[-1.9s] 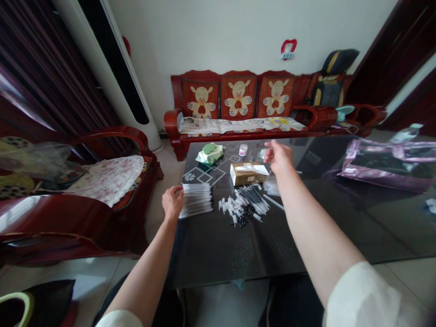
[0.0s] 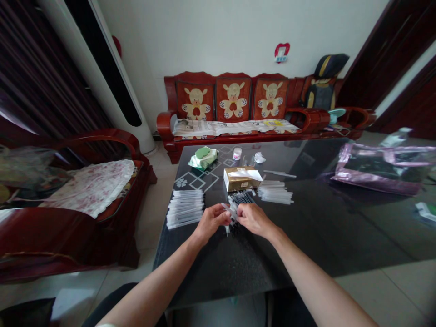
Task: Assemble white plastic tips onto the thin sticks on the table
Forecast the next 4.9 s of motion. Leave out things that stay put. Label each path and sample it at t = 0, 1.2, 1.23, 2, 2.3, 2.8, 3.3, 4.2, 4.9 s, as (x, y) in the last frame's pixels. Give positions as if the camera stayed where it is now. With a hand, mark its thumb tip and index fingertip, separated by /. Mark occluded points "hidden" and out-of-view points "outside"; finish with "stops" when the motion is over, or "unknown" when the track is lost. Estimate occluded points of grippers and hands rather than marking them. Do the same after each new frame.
translucent white pen barrel: (230, 210) (210, 205) (210, 205) (206, 200) (207, 200) (212, 205) (213, 206) (215, 206) (218, 205)
left hand: (231, 212)/(232, 209) (212, 200)/(213, 204) (211, 199)/(213, 203) (199, 194)/(202, 196) (200, 195)/(203, 197) (214, 202)/(216, 205) (213, 204)/(214, 204) (209, 202)/(209, 202) (212, 203)/(211, 203)
right hand: (240, 218)/(239, 219) (253, 211)/(253, 214) (253, 212)/(252, 214) (246, 220)/(248, 221) (246, 222)/(247, 222) (241, 219)/(242, 219) (243, 209)/(239, 207) (244, 221)/(243, 222) (241, 206)/(243, 206)

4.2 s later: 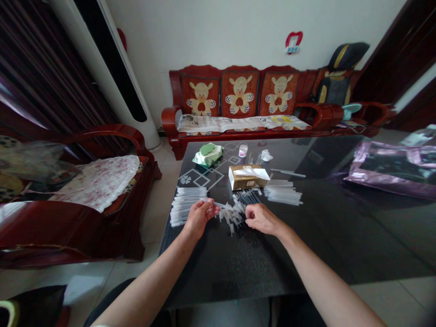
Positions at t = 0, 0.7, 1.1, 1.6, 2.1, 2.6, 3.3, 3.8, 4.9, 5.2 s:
right hand: (249, 222)/(248, 223) (247, 207)/(249, 207) (244, 211)/(245, 208) (242, 211)/(244, 208) (242, 211)/(244, 208) (242, 211)/(244, 208) (241, 207)/(242, 210) stops

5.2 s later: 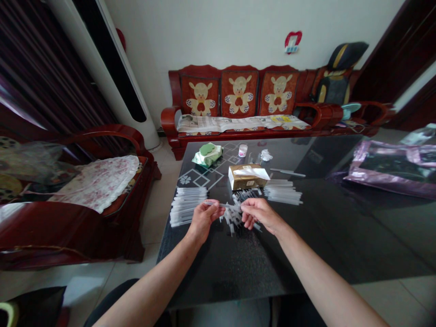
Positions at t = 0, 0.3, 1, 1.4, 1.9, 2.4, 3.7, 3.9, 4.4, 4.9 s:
translucent white pen barrel: (224, 205) (224, 205) (228, 208) (209, 197) (194, 193) (194, 193) hidden hidden hidden hidden
thin black pen refill: hidden hidden hidden hidden hidden hidden (229, 206) (225, 208) (216, 204) (216, 203)
small plastic pen tip: (240, 208) (241, 208) (244, 209) (224, 194) (208, 193) (207, 193) hidden hidden hidden hidden
left hand: (219, 203)/(218, 203) (219, 203)/(218, 203) (224, 208)/(223, 207) (205, 199)/(210, 197) (187, 196)/(192, 194) (188, 196)/(193, 194) (229, 208)/(230, 206) (227, 207)/(228, 210) (220, 202)/(219, 206) (220, 202)/(218, 206)
right hand: (241, 206)/(242, 211) (242, 204)/(242, 214) (244, 204)/(246, 211) (245, 205)/(244, 210) (246, 204)/(246, 209) (256, 199)/(256, 202) (242, 220)/(245, 221) (239, 224)/(242, 225) (253, 209)/(252, 210) (254, 214)/(251, 214)

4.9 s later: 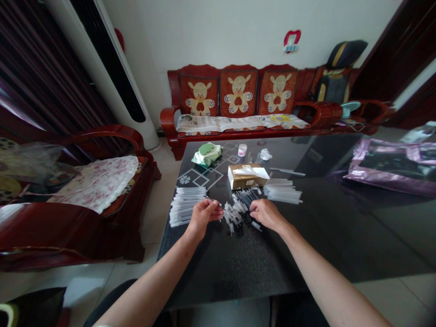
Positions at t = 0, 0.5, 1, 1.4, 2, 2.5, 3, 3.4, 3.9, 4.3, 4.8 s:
thin black pen refill: (215, 203) (216, 204) (216, 204) (216, 203) (216, 204) (215, 202) (215, 205) (217, 210) stops
right hand: (253, 213)/(251, 214) (251, 213)/(250, 215) (250, 209)/(248, 211) (254, 209)/(252, 211) (259, 212)/(260, 212) (245, 217)/(242, 219) (256, 210)/(253, 211) (263, 209)/(260, 209) (276, 202)/(276, 201) (285, 202)/(284, 202) (283, 203)/(283, 202)

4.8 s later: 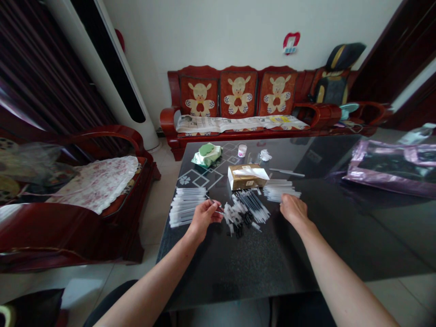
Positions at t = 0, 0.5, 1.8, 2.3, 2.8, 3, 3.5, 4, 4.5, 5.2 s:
thin black pen refill: (217, 212) (217, 212) (218, 211) (215, 204) (213, 201) (213, 201) (229, 216) (229, 213) hidden hidden
translucent white pen barrel: hidden (281, 203) (281, 192) (248, 208) (249, 206) (249, 204) (258, 197) (248, 204) (228, 227) (217, 203)
left hand: (220, 203)/(220, 206) (220, 203)/(220, 206) (221, 203)/(221, 207) (218, 202)/(218, 203) (216, 200)/(214, 200) (217, 200)/(216, 200) (233, 218)/(239, 221) (232, 213)/(237, 216) (230, 210)/(233, 220) (221, 205)/(221, 207)
right hand: (282, 203)/(283, 203) (283, 205)/(282, 204) (278, 193)/(281, 193) (252, 203)/(253, 202) (253, 201)/(255, 200) (252, 200)/(254, 198) (261, 193)/(262, 192) (251, 200)/(252, 199) (237, 210)/(239, 215) (257, 211)/(254, 213)

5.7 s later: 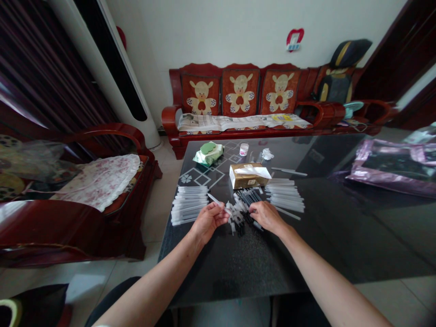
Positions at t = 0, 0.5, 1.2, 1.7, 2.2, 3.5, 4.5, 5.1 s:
small plastic pen tip: (250, 211) (243, 212) (237, 215) stops
right hand: (252, 214)/(251, 215) (245, 211)/(244, 209) (237, 218)/(238, 214) (237, 218)/(238, 212) (237, 217)/(238, 212) (237, 215)/(238, 216) (237, 210)/(239, 221) (236, 214)/(238, 221)

